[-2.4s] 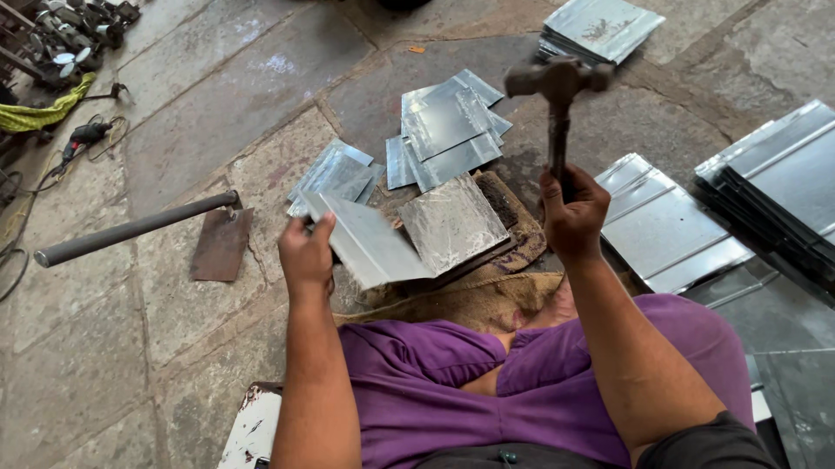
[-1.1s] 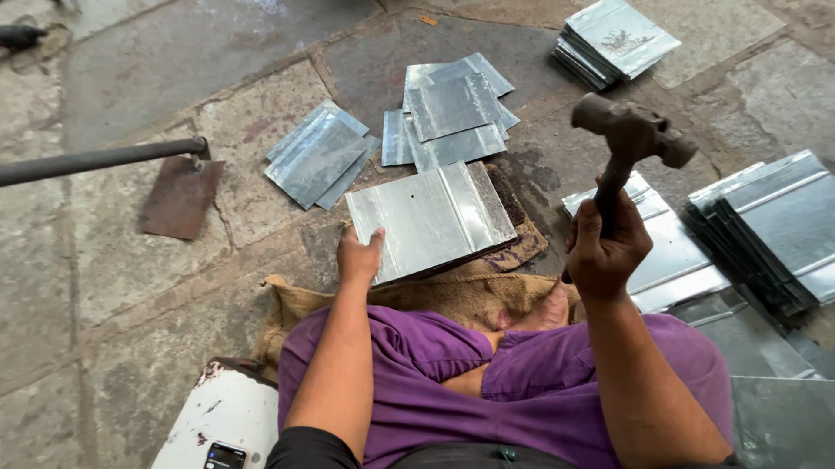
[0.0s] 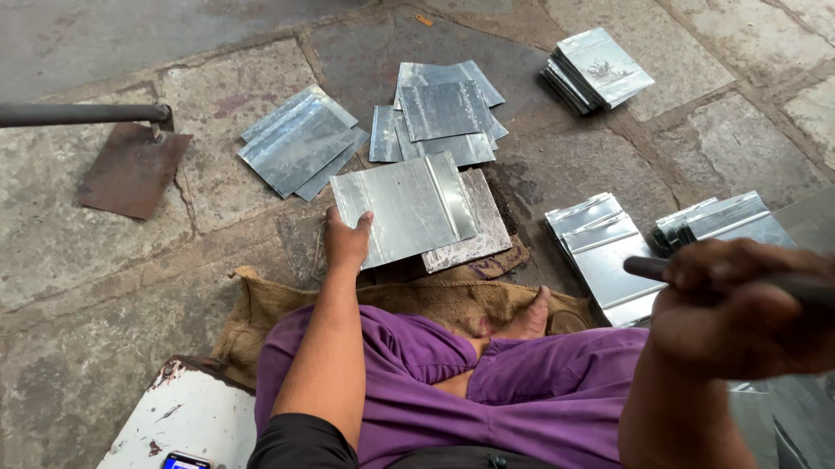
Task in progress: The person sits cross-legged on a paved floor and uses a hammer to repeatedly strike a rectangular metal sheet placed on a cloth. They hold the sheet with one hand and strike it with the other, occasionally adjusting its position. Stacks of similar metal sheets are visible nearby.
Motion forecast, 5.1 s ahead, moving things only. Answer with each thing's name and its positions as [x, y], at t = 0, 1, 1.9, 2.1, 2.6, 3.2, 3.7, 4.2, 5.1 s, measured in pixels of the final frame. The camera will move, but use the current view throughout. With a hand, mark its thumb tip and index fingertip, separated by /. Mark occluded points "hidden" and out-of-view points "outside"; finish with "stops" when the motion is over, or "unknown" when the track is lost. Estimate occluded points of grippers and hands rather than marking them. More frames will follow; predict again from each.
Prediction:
ball-peen hammer: [802, 289] [496, 229] [799, 257] [752, 341] [805, 274] [787, 213] [524, 197] [478, 238] [544, 177]
rectangular metal sheet with small hole: [403, 208] [405, 211] [411, 215] [412, 216] [414, 217] [419, 219] [419, 217] [414, 223] [413, 225]
left hand: [369, 213]/[347, 207] [370, 214]/[349, 206] [374, 217]/[355, 210] [375, 217]/[356, 211] [376, 218]/[357, 211] [378, 219]/[356, 207] [377, 219]/[344, 191] [376, 226]/[343, 199] [373, 225]/[345, 199]
right hand: [714, 290]/[752, 256] [519, 261]/[519, 250] [777, 276]/[734, 260] [642, 303]/[626, 278] [723, 286]/[698, 253] [708, 247]/[690, 232] [534, 248]/[539, 232] [511, 265]/[506, 265] [548, 235]/[559, 211]

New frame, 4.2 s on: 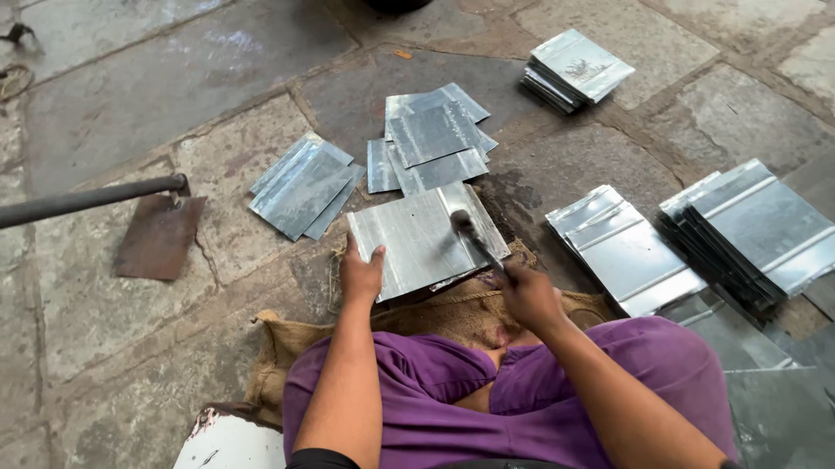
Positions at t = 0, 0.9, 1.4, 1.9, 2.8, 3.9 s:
ball-peen hammer: [478, 244] [522, 174] [478, 235] [751, 266] [485, 223] [794, 228]
rectangular metal sheet with small hole: [419, 240] [418, 241] [420, 246] [426, 250] [427, 254] [432, 258]
left hand: [382, 248]/[348, 228] [379, 248]/[350, 228] [381, 252]/[349, 233] [384, 256]/[356, 231] [383, 257]/[365, 232] [385, 259]/[370, 235]
right hand: [514, 264]/[510, 265] [537, 228]/[545, 204] [496, 255]/[500, 251] [564, 250]/[571, 229] [503, 252]/[506, 241] [647, 223]/[649, 207]

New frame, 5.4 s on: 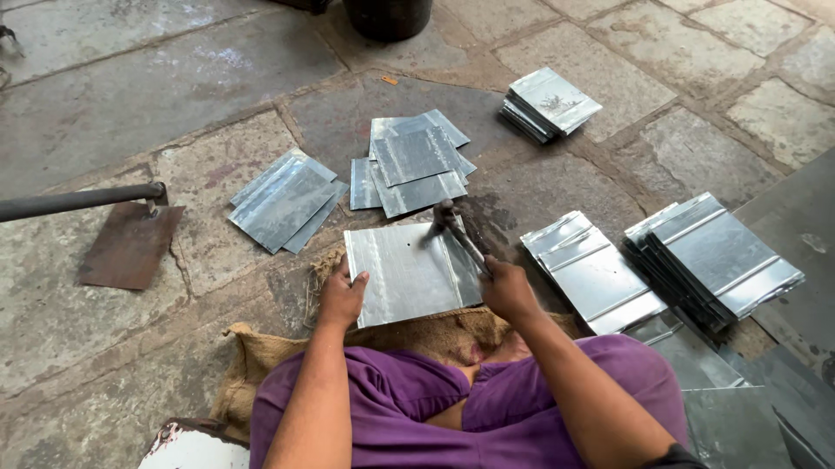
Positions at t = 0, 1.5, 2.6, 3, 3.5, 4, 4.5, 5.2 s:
ball-peen hammer: [461, 237] [549, 178] [515, 213] [467, 271] [531, 265] [478, 295] [550, 277] [520, 277]
rectangular metal sheet with small hole: [415, 271] [404, 255] [397, 251] [396, 252] [394, 250] [392, 257] [408, 236] [422, 248]
left hand: [367, 274]/[355, 251] [352, 258]/[347, 255] [343, 256]/[340, 255] [342, 257]/[341, 256] [340, 255]/[340, 254] [338, 264]/[334, 264] [357, 264]/[364, 252] [396, 265]/[361, 253]
right hand: [484, 259]/[486, 252] [532, 241]/[539, 224] [525, 271]/[526, 259] [497, 297]/[498, 289] [527, 301]/[532, 292] [496, 334]/[497, 327] [567, 291]/[536, 293] [521, 290]/[513, 290]

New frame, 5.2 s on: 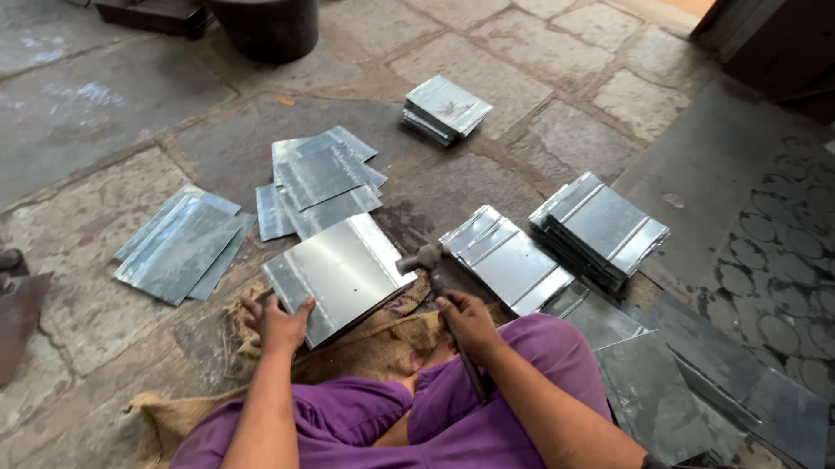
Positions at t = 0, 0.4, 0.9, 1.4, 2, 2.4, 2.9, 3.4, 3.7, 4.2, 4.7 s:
ball-peen hammer: [437, 287] [440, 286] [608, 244] [451, 223] [503, 222] [426, 256] [403, 279] [415, 265] [508, 189] [419, 214] [393, 254]
rectangular metal sheet with small hole: [338, 276] [305, 278] [314, 278] [316, 278] [316, 277] [316, 277] [317, 275] [314, 277] [314, 277] [314, 282] [317, 285]
left hand: [314, 300]/[273, 294] [275, 285]/[244, 305] [294, 284]/[248, 310] [294, 282]/[239, 307] [293, 282]/[243, 305] [293, 280]/[238, 304] [292, 281]/[241, 300] [288, 283]/[235, 297] [287, 286]/[234, 298] [285, 289]/[232, 298] [285, 291]/[224, 300]
right hand: [440, 300]/[433, 301] [445, 310]/[446, 296] [548, 258]/[569, 215] [454, 266]/[449, 244] [484, 265]/[479, 256] [436, 281]/[433, 273] [418, 295]/[415, 283] [422, 286]/[417, 276] [481, 244]/[480, 212] [435, 253]/[435, 237] [405, 280]/[403, 272]

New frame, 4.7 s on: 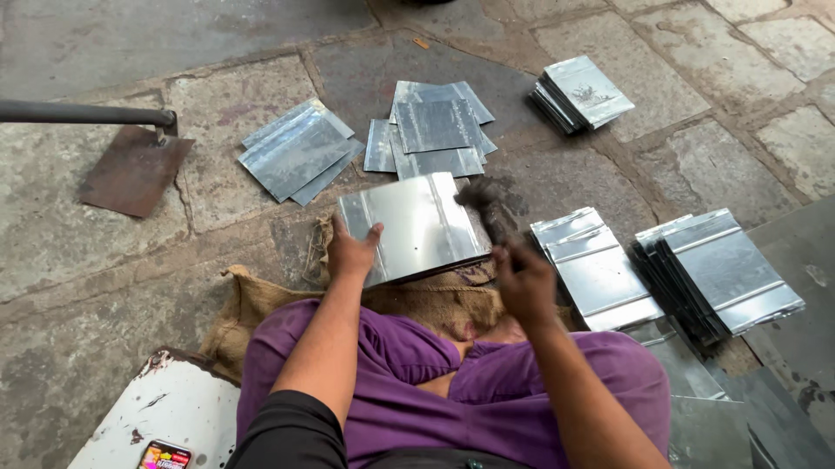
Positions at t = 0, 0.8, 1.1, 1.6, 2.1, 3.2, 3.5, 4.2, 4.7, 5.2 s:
ball-peen hammer: [496, 224] [614, 184] [472, 242] [664, 264] [737, 227] [562, 171] [509, 225] [470, 223] [486, 230] [550, 213]
rectangular metal sheet with small hole: [410, 228] [407, 230] [407, 235] [405, 235] [411, 235] [407, 243] [409, 238] [410, 239] [411, 247] [410, 251]
left hand: [382, 222]/[329, 211] [384, 229]/[331, 214] [382, 230]/[328, 216] [379, 232]/[321, 217] [384, 231]/[325, 212] [380, 237]/[329, 218] [381, 237]/[332, 218] [379, 241]/[333, 220] [380, 241]/[332, 224] [379, 246]/[332, 227]
right hand: [499, 254]/[498, 245] [576, 239]/[576, 228] [474, 266]/[476, 267] [607, 250]/[590, 231] [661, 252]/[649, 217] [565, 210]/[544, 218] [539, 241]/[546, 236] [475, 248]/[480, 242] [484, 249]/[480, 246] [531, 238]/[522, 234]

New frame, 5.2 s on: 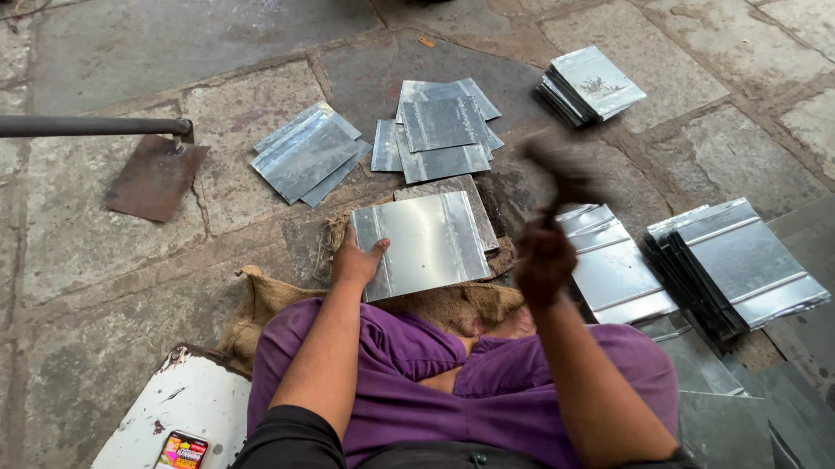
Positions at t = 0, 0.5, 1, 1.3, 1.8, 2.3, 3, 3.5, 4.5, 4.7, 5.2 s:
ball-peen hammer: [555, 202] [554, 186] [534, 174] [468, 202] [472, 205] [460, 215] [483, 219] [526, 217] [582, 230] [495, 243] [493, 238]
rectangular metal sheet with small hole: [420, 245] [415, 245] [415, 250] [413, 252] [411, 257] [409, 260] [406, 250] [394, 228] stops
left hand: [389, 241]/[344, 224] [385, 240]/[340, 223] [384, 246]/[341, 227] [382, 247]/[343, 229] [380, 249]/[335, 228] [375, 248]/[320, 223] [369, 238]/[324, 225] [355, 224]/[329, 229] [353, 217]/[335, 220] [349, 216]/[327, 217] [351, 216]/[327, 214]
right hand: [536, 228]/[527, 224] [545, 228]/[532, 207] [523, 221]/[515, 203] [484, 229]/[485, 221] [478, 230]/[480, 228] [470, 232]/[477, 226] [485, 248]/[482, 242] [527, 254]/[519, 236] [565, 258]/[554, 240] [503, 263]/[502, 262] [500, 257]/[508, 252]

